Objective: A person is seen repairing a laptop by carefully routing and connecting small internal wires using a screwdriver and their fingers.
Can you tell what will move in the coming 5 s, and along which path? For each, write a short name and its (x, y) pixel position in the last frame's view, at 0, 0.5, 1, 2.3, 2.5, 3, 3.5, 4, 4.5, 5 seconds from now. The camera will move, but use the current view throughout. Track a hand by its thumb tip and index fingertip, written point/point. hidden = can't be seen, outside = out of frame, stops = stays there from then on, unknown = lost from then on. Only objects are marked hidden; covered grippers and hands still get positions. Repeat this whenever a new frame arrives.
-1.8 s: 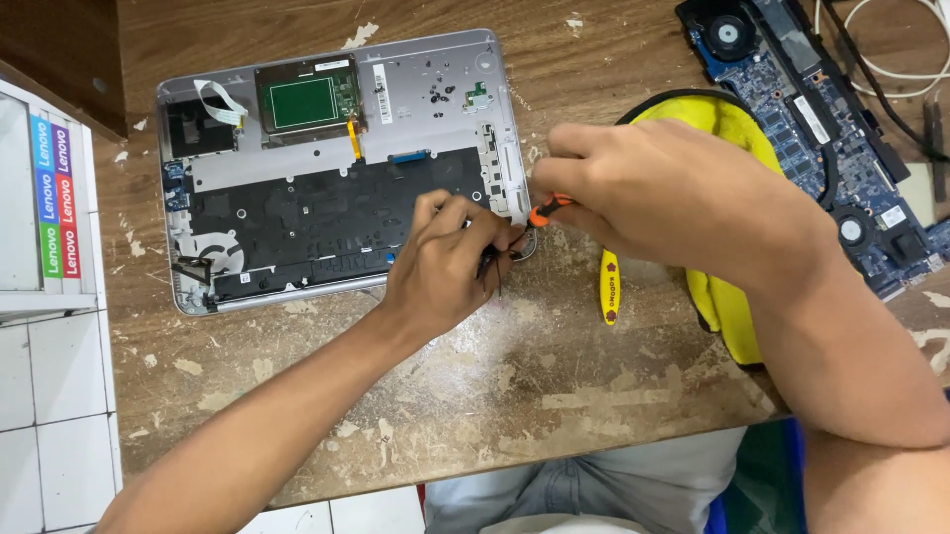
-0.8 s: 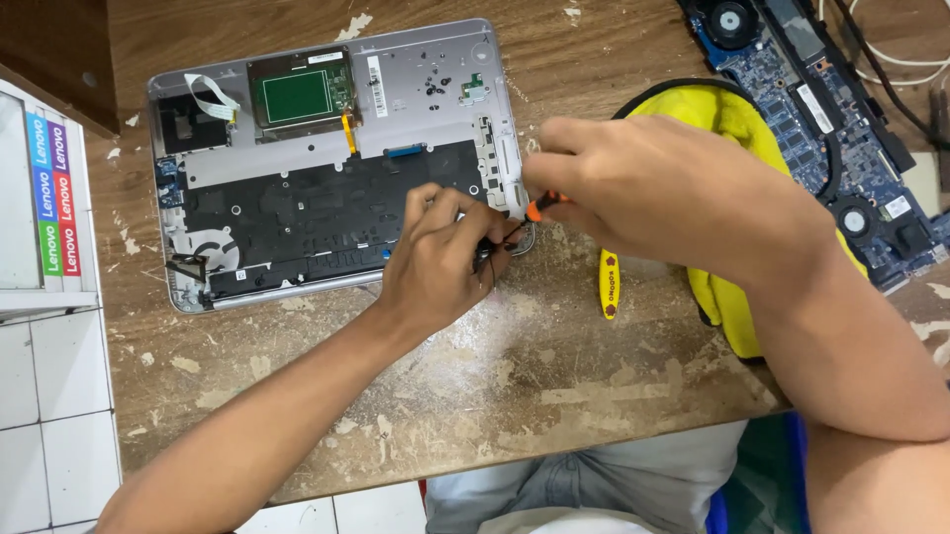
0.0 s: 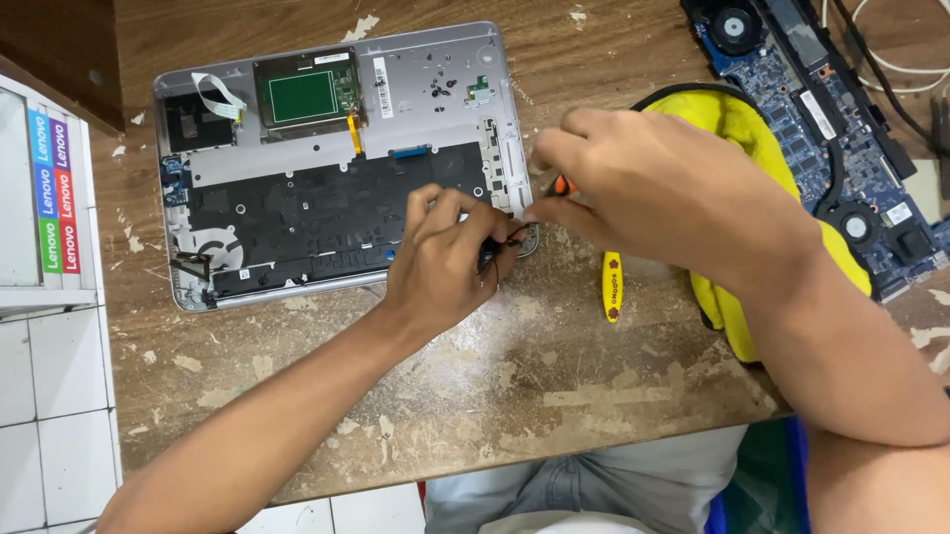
right hand: (539, 213)/(579, 178) (542, 213)/(580, 177) (539, 216)/(583, 183) (547, 212)/(580, 194) (561, 214)/(568, 196) (561, 213)/(560, 178) (543, 220)/(587, 178) (544, 217)/(578, 181) (551, 217)/(575, 184) (576, 187)/(593, 185)

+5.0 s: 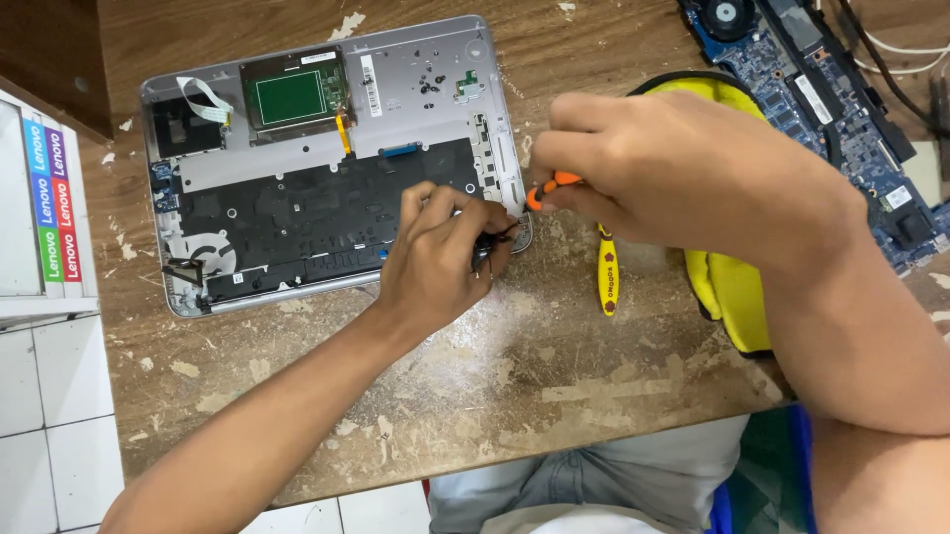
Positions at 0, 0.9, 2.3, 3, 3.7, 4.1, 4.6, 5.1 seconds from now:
orange and black screwdriver: (561, 179) (634, 186) (544, 211) stops
small laptop hinge with black wires: (485, 243) (480, 244) (481, 242) (482, 242) (478, 242) (473, 242) stops
left hand: (502, 238)/(498, 223) (505, 241)/(499, 216) (503, 226)/(495, 220) (511, 231)/(499, 221) (510, 230)/(501, 215) (505, 232)/(492, 211) (505, 236)/(495, 195) (504, 229)/(496, 186)
right hand: (566, 181)/(583, 179) (619, 204)/(639, 185) (542, 228)/(534, 210) (530, 236)/(527, 230) (532, 230)/(524, 225) (521, 225)/(517, 223) (519, 229)/(523, 223) (534, 214)/(532, 206)

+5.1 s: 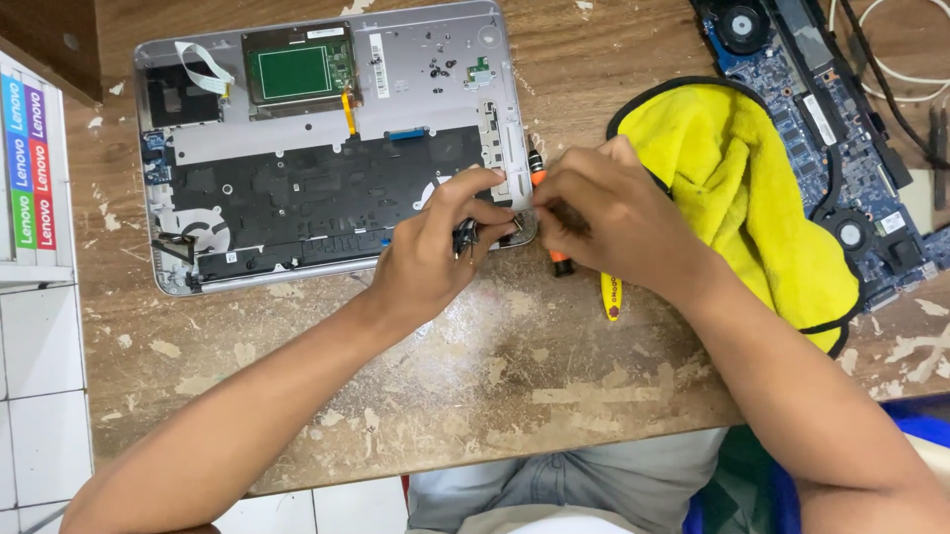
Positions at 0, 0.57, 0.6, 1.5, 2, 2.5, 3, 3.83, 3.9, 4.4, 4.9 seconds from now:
yellow toothbrush: (610, 285) (610, 285) (610, 285) (610, 285) (610, 285) (610, 285) (611, 238) (625, 244) (623, 245) (614, 248) (630, 240)
small laptop hinge with black wires: (468, 234) (478, 232) (478, 232) (477, 233) (474, 234) (476, 233) (481, 230) (481, 227) (480, 230) (488, 241) (483, 234)
left hand: (507, 226)/(503, 182) (498, 218)/(500, 183) (499, 217)/(501, 182) (500, 224)/(505, 186) (495, 220)/(509, 188) (492, 226)/(499, 188) (499, 222)/(496, 182) (516, 222)/(504, 197) (517, 223)/(505, 195) (528, 241)/(514, 231) (515, 231)/(500, 227)
right hand: (538, 213)/(537, 205) (566, 200)/(569, 195) (566, 201)/(568, 195) (562, 195)/(553, 186) (563, 196)/(556, 184) (574, 197)/(558, 174) (601, 218)/(619, 196) (557, 222)/(562, 216) (556, 221)/(566, 220) (551, 230)/(560, 236) (580, 217)/(590, 228)

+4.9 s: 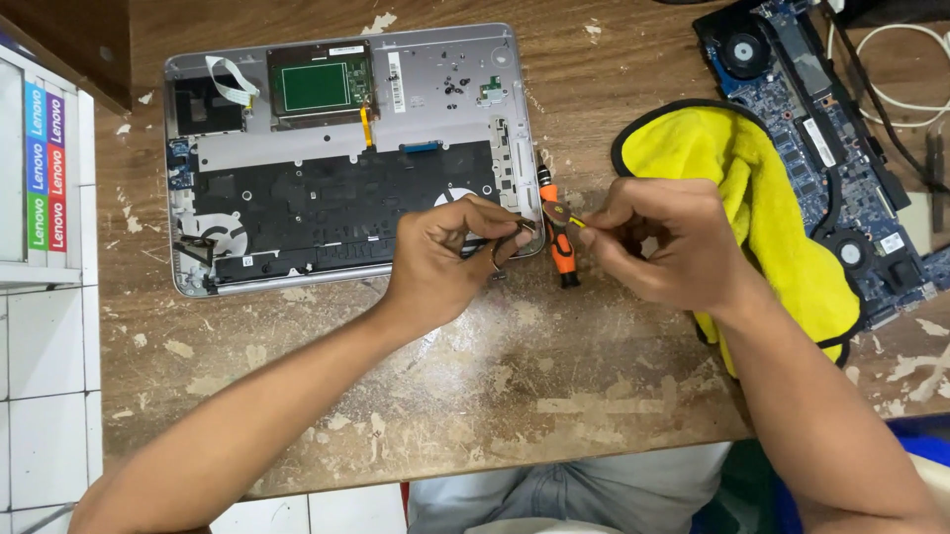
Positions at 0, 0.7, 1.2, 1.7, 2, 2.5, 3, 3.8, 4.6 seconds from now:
yellow toothbrush: (638, 249) (647, 251) (641, 247) (637, 253) (642, 249) (635, 259) (620, 260) (641, 256) (608, 294)
left hand: (524, 241)/(510, 236) (524, 240)/(507, 236) (531, 245)/(514, 240) (534, 249)/(517, 244) (532, 245)/(515, 240) (536, 251)/(519, 244) (536, 251)/(522, 244) (532, 248)/(520, 236) (532, 234)/(506, 212)
right hand: (588, 229)/(597, 240) (594, 243)/(606, 251) (586, 230)/(598, 235) (585, 248)/(594, 247) (589, 231)/(602, 236) (576, 250)/(584, 259) (562, 243)/(578, 252) (587, 240)/(598, 247) (572, 244)/(569, 248)

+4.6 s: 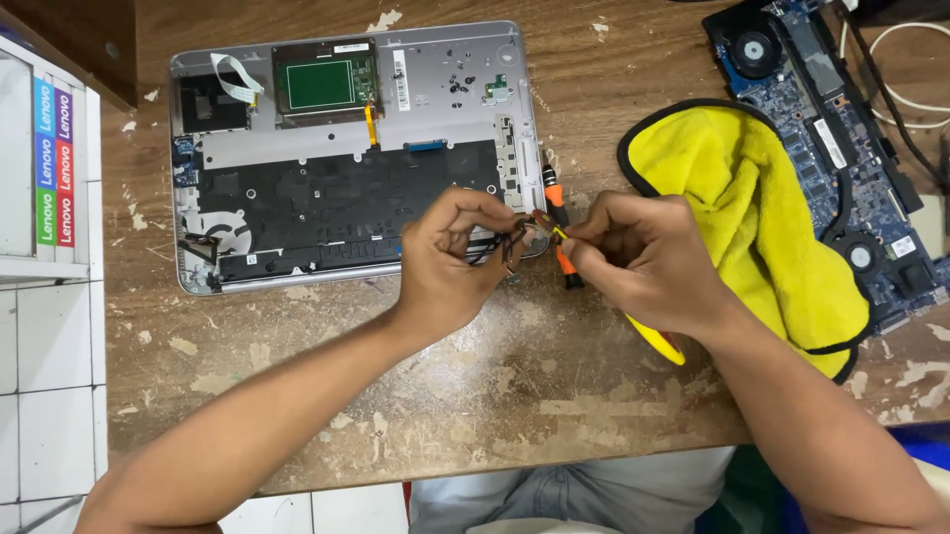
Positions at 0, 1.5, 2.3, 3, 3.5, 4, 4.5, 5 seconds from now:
yellow toothbrush: (612, 297) (594, 304) (594, 308) (610, 282) (597, 274) (605, 286) (611, 277) (612, 266)
small laptop hinge with black wires: (496, 243) (504, 251) (523, 267) (494, 248) (505, 246) stops
left hand: (535, 235)/(509, 213) (531, 230)/(531, 236) (540, 246)/(537, 255) (534, 232)/(536, 225) (532, 234)/(486, 225) (537, 243)/(491, 228) stops
right hand: (576, 246)/(573, 249) (565, 242)/(565, 235) (560, 247)/(560, 243) (585, 228)/(592, 224) (565, 227)/(571, 232) (564, 246)/(569, 252) (574, 237)/(580, 241) (572, 230)/(582, 231)

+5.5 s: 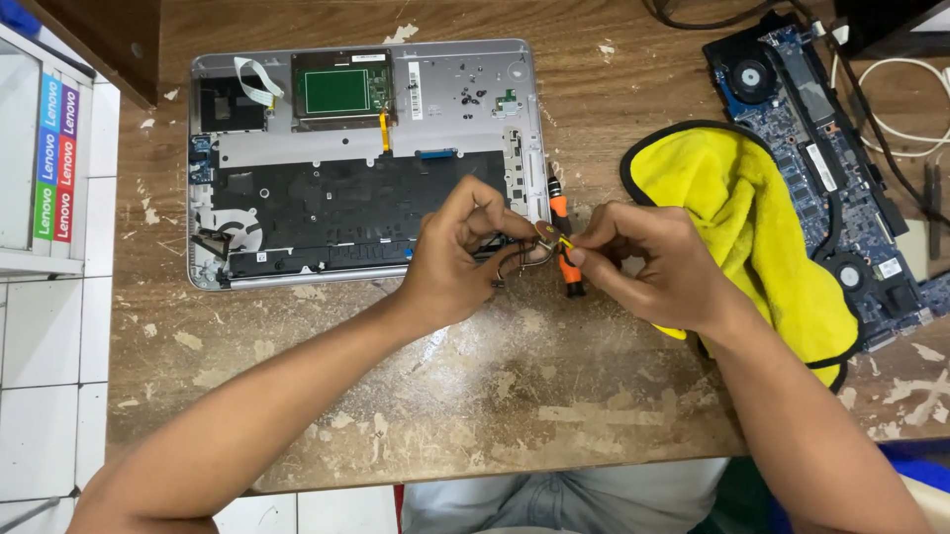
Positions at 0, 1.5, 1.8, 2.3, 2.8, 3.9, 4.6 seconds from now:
yellow toothbrush: (616, 282) (621, 292) (636, 277) (624, 272) (591, 290) (595, 283) (608, 283)
left hand: (537, 250)/(501, 230) (544, 261)/(498, 229) (543, 261)/(501, 228) (544, 261)/(502, 231) (549, 261)/(504, 226) (535, 239)/(495, 212) (534, 240)/(489, 212)
right hand: (574, 254)/(582, 256) (574, 262)/(579, 265) (595, 248)/(601, 247) (593, 233)/(599, 232) (559, 260)/(562, 256) (564, 247)/(569, 251) (579, 246)/(587, 251)

